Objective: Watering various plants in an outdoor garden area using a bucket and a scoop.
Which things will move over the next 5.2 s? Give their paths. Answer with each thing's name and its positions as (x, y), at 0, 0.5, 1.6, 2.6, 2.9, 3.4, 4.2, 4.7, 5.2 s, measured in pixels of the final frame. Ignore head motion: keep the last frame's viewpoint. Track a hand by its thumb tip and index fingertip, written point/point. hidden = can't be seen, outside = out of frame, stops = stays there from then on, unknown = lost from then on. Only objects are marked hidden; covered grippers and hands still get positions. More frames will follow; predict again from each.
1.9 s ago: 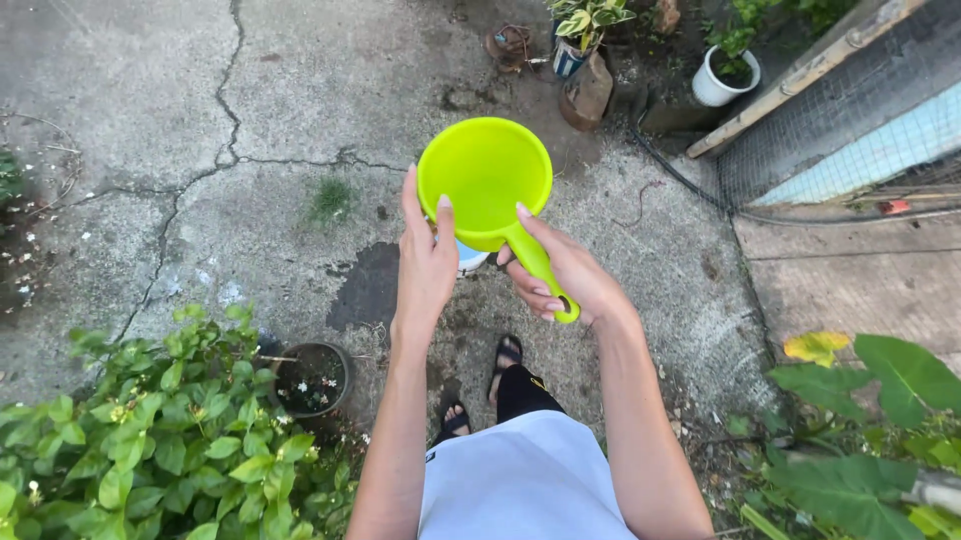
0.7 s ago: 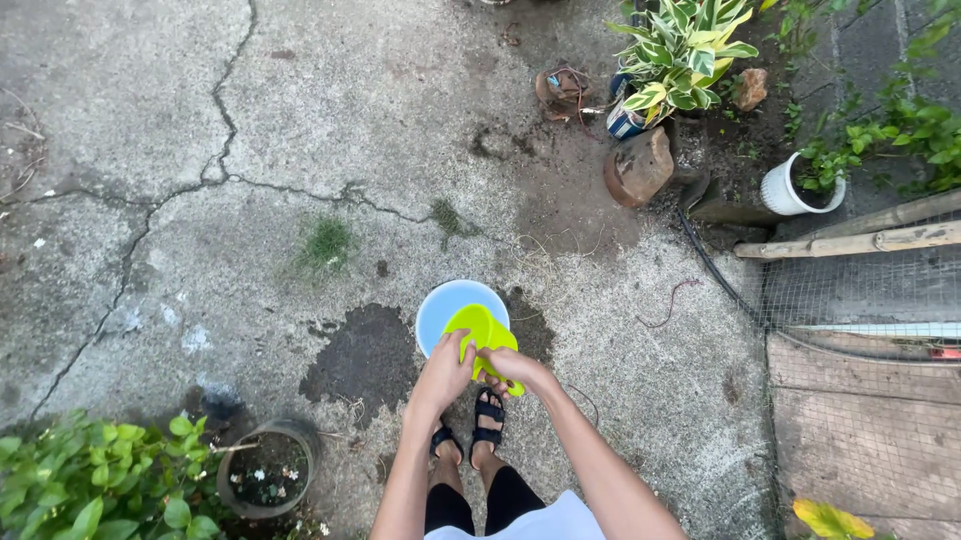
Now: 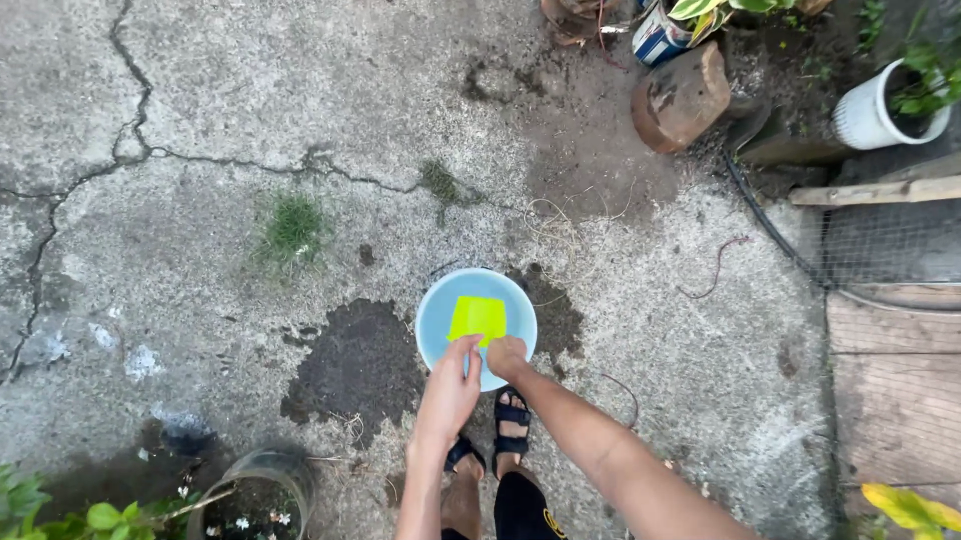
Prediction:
lime green plastic water scoop: (478, 322) (476, 334) (551, 76) hidden hidden hidden outside outside outside
left hand: (473, 348)/(477, 337) (455, 359)/(459, 348) unknown
right hand: (493, 355)/(496, 356) (488, 349)/(500, 358) outside unknown

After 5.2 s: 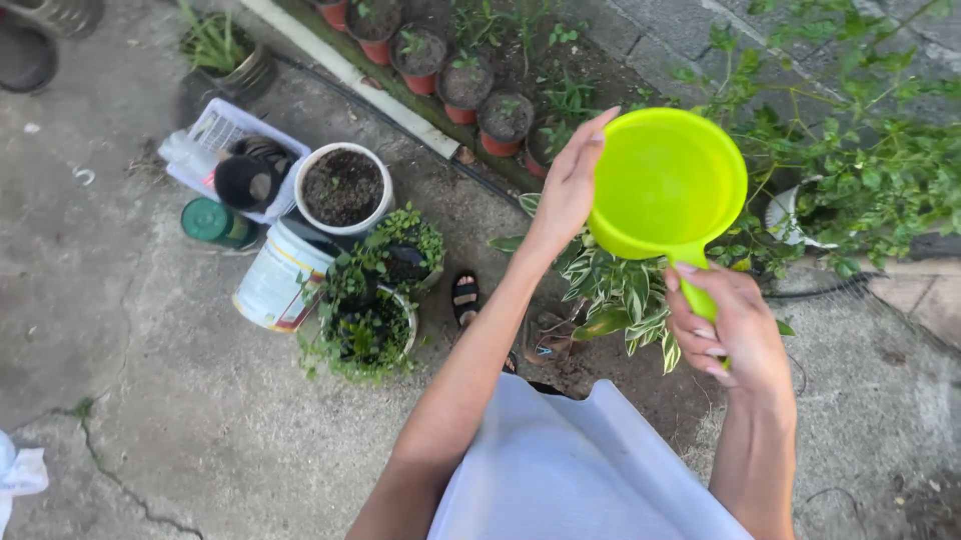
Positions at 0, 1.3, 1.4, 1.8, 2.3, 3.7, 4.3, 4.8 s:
lime green plastic water scoop: (665, 187) outside outside outside outside outside outside outside
left hand: (595, 138)/(615, 113) (660, 14)/(665, 7) (672, 7)/(672, 3) (671, 20)/(670, 15) (657, 10)/(651, 16) outside outside outside
right hand: (684, 267)/(673, 288) (730, 28)/(719, 51) (736, 20)/(725, 44) outside/(749, 23) outside outside outside outside

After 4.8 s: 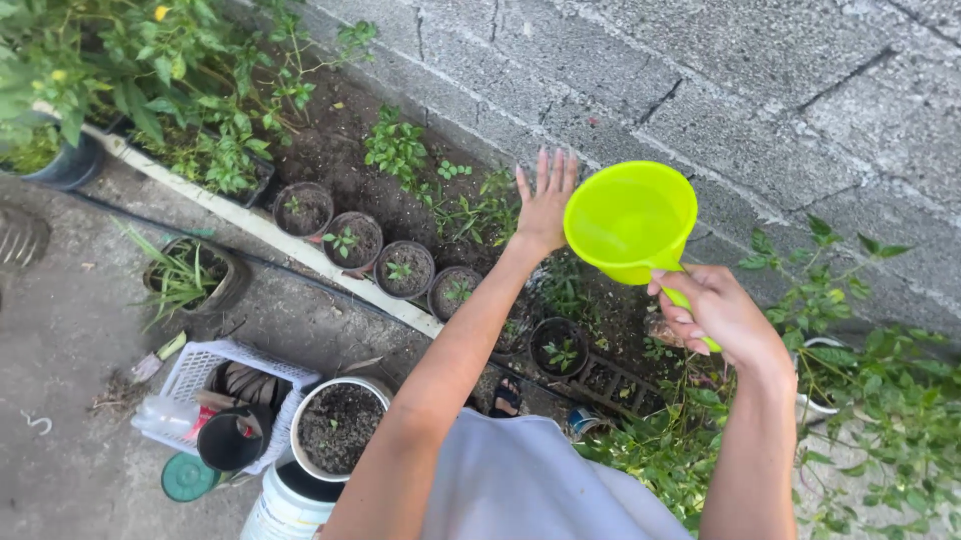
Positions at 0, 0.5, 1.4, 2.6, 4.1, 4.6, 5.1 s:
lime green plastic water scoop: (631, 222) (635, 225) (658, 226) (491, 174) (467, 135) (379, 81) (300, 47)
left hand: (575, 222)/(569, 167) (584, 232)/(577, 248) (602, 230)/(593, 169) (495, 202)/(495, 145) (467, 172)/(466, 168) (403, 139)/(393, 85) (347, 110)/(338, 55)
right hand: (659, 277)/(657, 294) (670, 278)/(670, 297) (688, 277)/(689, 298) (516, 221)/(517, 243) (492, 187)/(500, 210) (394, 128)/(400, 153) (305, 95)/(312, 120)

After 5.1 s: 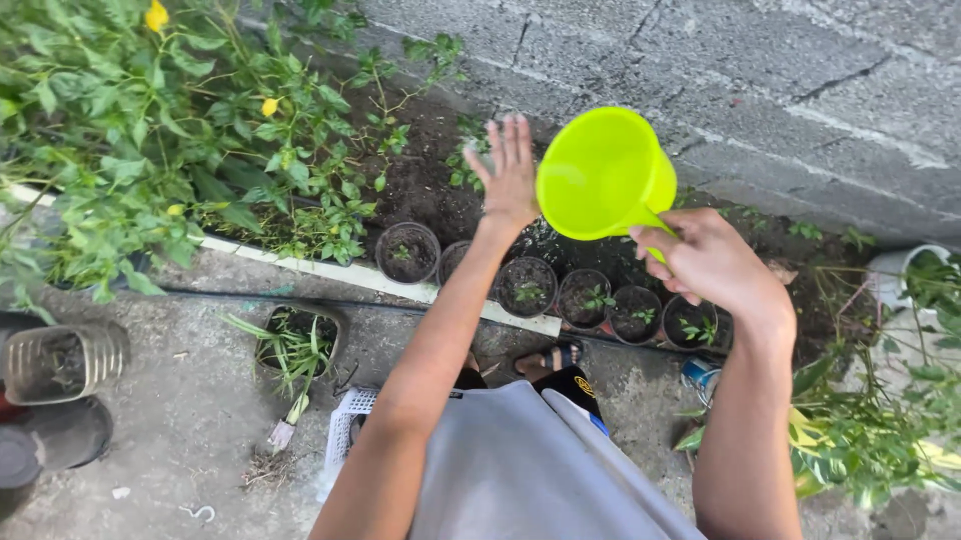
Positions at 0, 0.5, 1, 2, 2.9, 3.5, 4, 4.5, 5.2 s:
lime green plastic water scoop: (607, 174) (539, 185) (481, 194) (519, 211) (412, 97) (352, 114) (276, 48) outside outside
left hand: (536, 176)/(522, 120) (503, 197)/(462, 146) (435, 216)/(421, 199) (466, 214)/(438, 205) (384, 125)/(320, 104) (371, 139)/(304, 109) (337, 103)/(330, 95) (349, 88)/(279, 52) (829, 190)/(842, 147)
right hand: (638, 234)/(644, 257) (574, 237)/(588, 251) (516, 242)/(526, 234) (565, 269)/(569, 254) (453, 158)/(456, 140) (390, 148)/(399, 128) (328, 108)/(331, 67) (385, 149)/(379, 82) (894, 310)/(909, 262)

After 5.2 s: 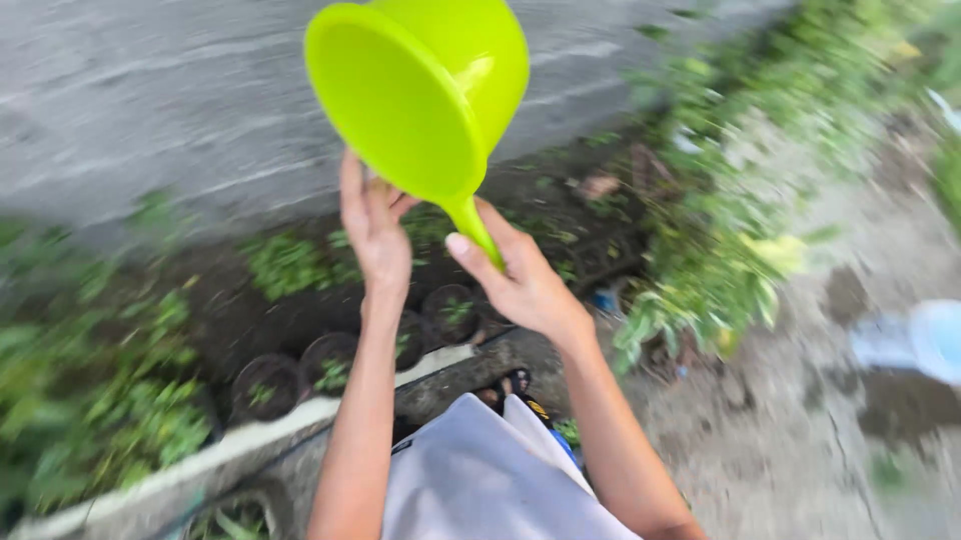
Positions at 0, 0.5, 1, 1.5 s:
lime green plastic water scoop: (419, 93) (921, 218) outside outside
left hand: (376, 176)/(367, 138) (830, 233)/(836, 218) outside outside
right hand: (455, 244)/(454, 196) (860, 333)/(844, 308) outside outside

